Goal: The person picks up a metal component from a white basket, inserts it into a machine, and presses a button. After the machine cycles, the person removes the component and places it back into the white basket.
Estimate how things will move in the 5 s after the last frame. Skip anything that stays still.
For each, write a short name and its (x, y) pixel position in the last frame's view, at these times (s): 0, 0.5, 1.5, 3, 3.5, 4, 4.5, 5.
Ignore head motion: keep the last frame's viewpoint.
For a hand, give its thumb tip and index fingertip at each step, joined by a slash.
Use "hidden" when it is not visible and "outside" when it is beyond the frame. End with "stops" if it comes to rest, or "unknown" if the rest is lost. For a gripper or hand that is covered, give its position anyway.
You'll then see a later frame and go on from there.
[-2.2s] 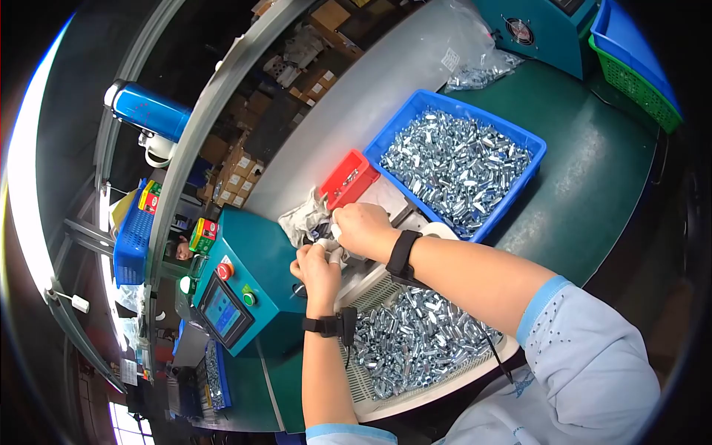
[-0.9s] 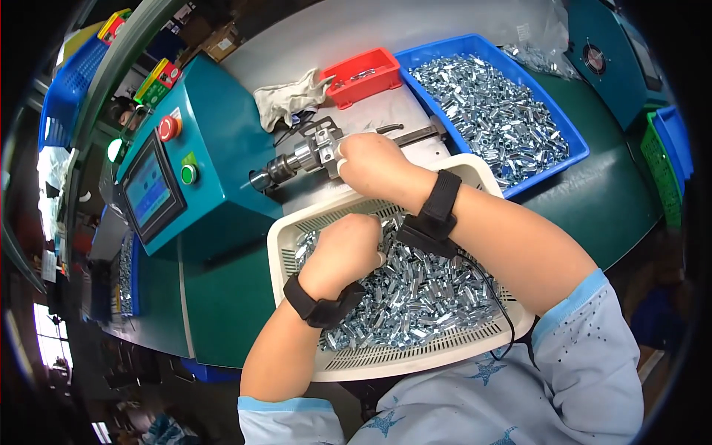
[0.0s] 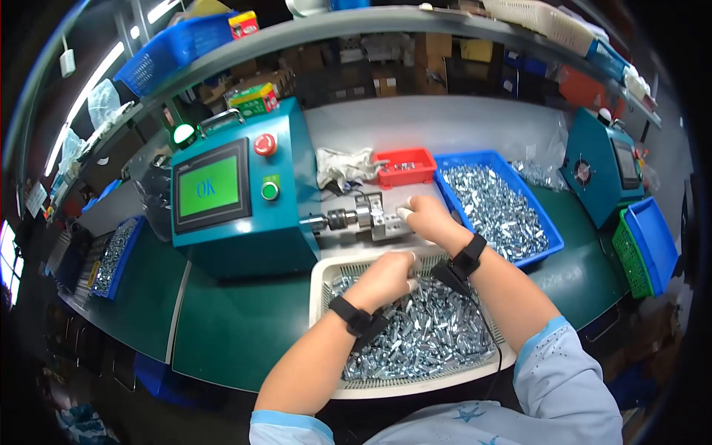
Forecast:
sliding metal clamp fixture: (380, 216) (372, 207) (402, 203) (414, 209) (402, 199) (390, 208) (386, 207) (385, 206)
silver metal component: hidden hidden (389, 227) (363, 203) hidden hidden hidden hidden
left hand: (412, 279)/(411, 269) (409, 282)/(412, 272) (387, 240)/(389, 223) (363, 209)/(364, 201) (375, 302)/(368, 292) (374, 303)/(370, 294) (378, 321)/(376, 306) (387, 247)/(381, 235)
right hand: (397, 211)/(401, 213) (383, 209)/(399, 203) (395, 189)/(397, 189) (395, 193)/(395, 190) (389, 220)/(386, 221) (384, 229)/(380, 231) (382, 228)/(377, 227) (393, 217)/(395, 218)

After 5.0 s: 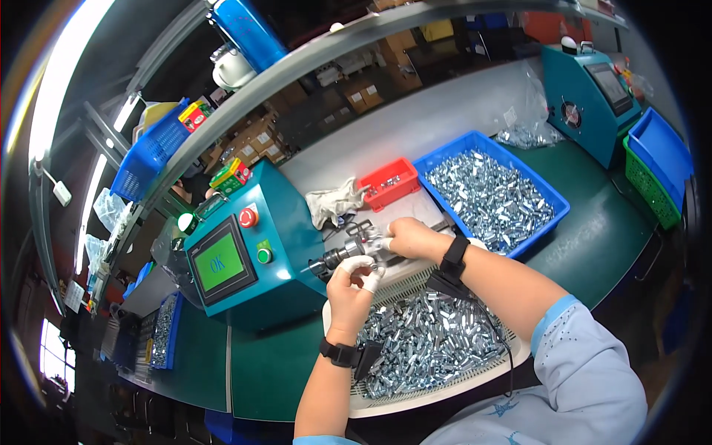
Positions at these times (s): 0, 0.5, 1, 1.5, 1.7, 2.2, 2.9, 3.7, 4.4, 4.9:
sliding metal clamp fixture: (368, 239) (360, 237) (382, 242) (377, 239) (376, 232) stops
silver metal component: (375, 267) (372, 258) (369, 259) (372, 268) (381, 281) (388, 288) (405, 300) (423, 308) (435, 314) (434, 315)
left hand: (383, 274)/(374, 265) (374, 264)/(364, 257) (372, 262)/(362, 256) (373, 272)/(364, 265) (386, 286)/(377, 276) (394, 296)/(384, 283) (410, 306)/(398, 295) (430, 314)/(413, 305) (442, 319)/(425, 311) (442, 320)/(426, 310)
right hand: (388, 240)/(393, 240) (375, 239)/(385, 229) (441, 189)/(446, 186) (399, 234)/(400, 232) (389, 242)/(392, 239) (384, 248)/(387, 245) (391, 248)/(392, 245) stops

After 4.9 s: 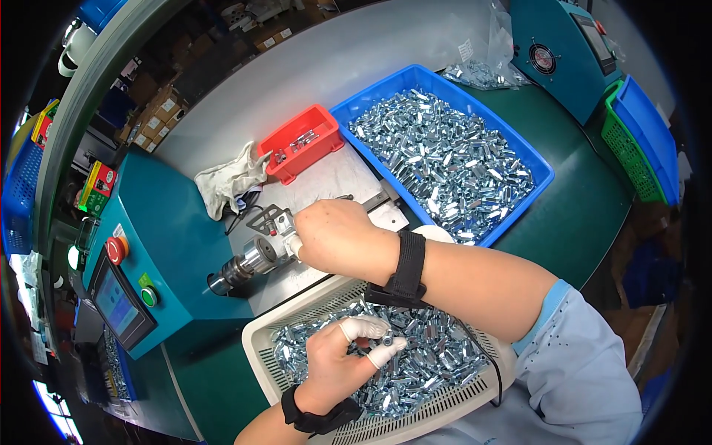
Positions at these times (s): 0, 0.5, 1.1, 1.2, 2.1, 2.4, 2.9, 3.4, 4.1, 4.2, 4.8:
sliding metal clamp fixture: (286, 233) (281, 233) (279, 236) (279, 236) (305, 231) (305, 230) (298, 235) (277, 248) (269, 255) (267, 256) (257, 264)
silver metal component: (388, 339) (384, 338) (377, 333) (373, 331) (277, 234) (271, 225) hidden hidden hidden hidden hidden
silver metal component: hidden hidden hidden hidden hidden hidden hidden (342, 315) (310, 297) (319, 299) (333, 312)
left hand: (399, 343)/(376, 336) (398, 341)/(371, 336) (392, 336)/(362, 332) (389, 334)/(361, 330) (272, 245)/(269, 231) (268, 237)/(264, 231) (345, 318)/(334, 311) (344, 328)/(331, 318) (312, 305)/(300, 287) (322, 308)/(311, 292) (335, 323)/(320, 304)
right hand: (309, 243)/(315, 239) (300, 243)/(316, 239) (295, 240)/(314, 238) (297, 239)/(315, 237) (305, 221)/(304, 219) (302, 221)/(303, 219) (305, 238)/(305, 235) (305, 260)/(304, 257) (303, 262)/(306, 258) (302, 256)/(307, 253) (297, 231)/(318, 220)

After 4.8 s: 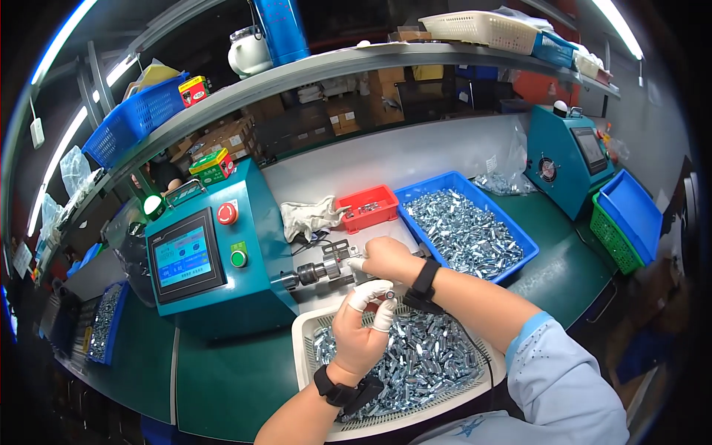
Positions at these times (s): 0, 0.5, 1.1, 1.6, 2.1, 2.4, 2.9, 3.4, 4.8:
sliding metal clamp fixture: (346, 259) (343, 261) (367, 262) (376, 256) (382, 251) (382, 253) (369, 248) (358, 254) (354, 255)
silver metal component: (390, 295) (397, 298) (386, 296) (352, 260) (340, 254) (336, 255) hidden hidden hidden
silver metal component: hidden hidden hidden hidden hidden hidden hidden (332, 294) (348, 288)
left hand: (390, 303)/(384, 288) (398, 307)/(392, 293) (386, 304)/(383, 292) (348, 269)/(349, 257) (335, 260)/(334, 256) (333, 263)/(332, 259) (382, 330)/(374, 325) (334, 294)/(337, 282) (339, 291)/(349, 279)
right hand: (357, 263)/(371, 262) (367, 249)/(375, 243) (392, 220)/(404, 220) (365, 240)/(369, 236) (365, 240)/(365, 237) (364, 240)/(365, 238) (363, 258)/(360, 258) (358, 284)/(356, 285) (361, 265)/(369, 267)

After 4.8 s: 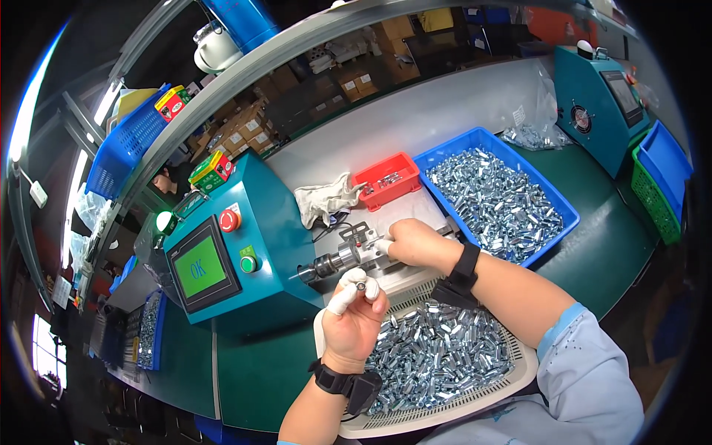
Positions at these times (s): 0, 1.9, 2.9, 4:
sliding metal clamp fixture: (368, 245) (386, 244) (369, 243) (365, 246)
silver metal component: (360, 286) (362, 244) hidden hidden
left hand: (351, 290)/(361, 275) (360, 251)/(358, 243) (405, 326)/(397, 320) (388, 302)/(382, 284)
right hand: (383, 248)/(393, 248) (374, 221)/(374, 220) (377, 259)/(377, 259) (379, 266)/(382, 266)

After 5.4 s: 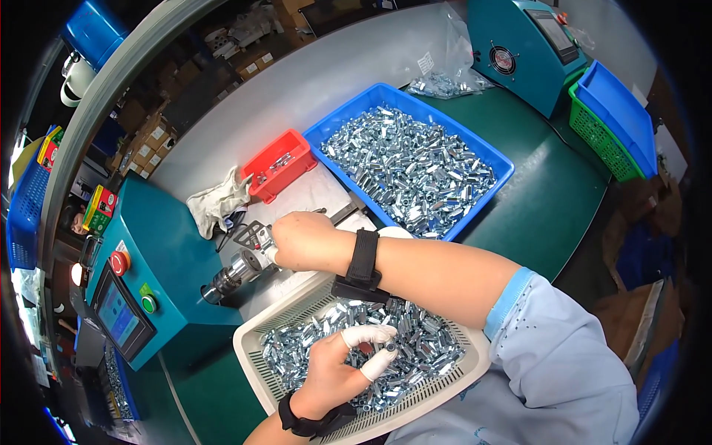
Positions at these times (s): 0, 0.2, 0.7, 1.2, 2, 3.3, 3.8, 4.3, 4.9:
sliding metal clamp fixture: (265, 244) (264, 243) (264, 243) (234, 259) (234, 259) (254, 253) (240, 268) (250, 275) (278, 245)
silver metal component: (390, 346) (390, 346) (348, 318) (242, 294) (245, 308) (251, 303) (253, 305) (252, 300) (262, 245)
left hand: (391, 354)/(382, 342) (390, 355)/(382, 342) (347, 329)/(339, 317) (251, 303)/(233, 294) (254, 313)/(235, 307) (261, 306)/(239, 302) (267, 312)/(242, 304) (264, 307)/(241, 299) (263, 259)/(255, 246)
right hand: (288, 252)/(289, 250) (288, 253)/(289, 250) (286, 250)/(291, 245) (246, 300)/(245, 290) (238, 302)/(232, 299) (284, 251)/(298, 238) (278, 232)/(289, 218) (346, 155)/(366, 147) (267, 206)/(274, 211)

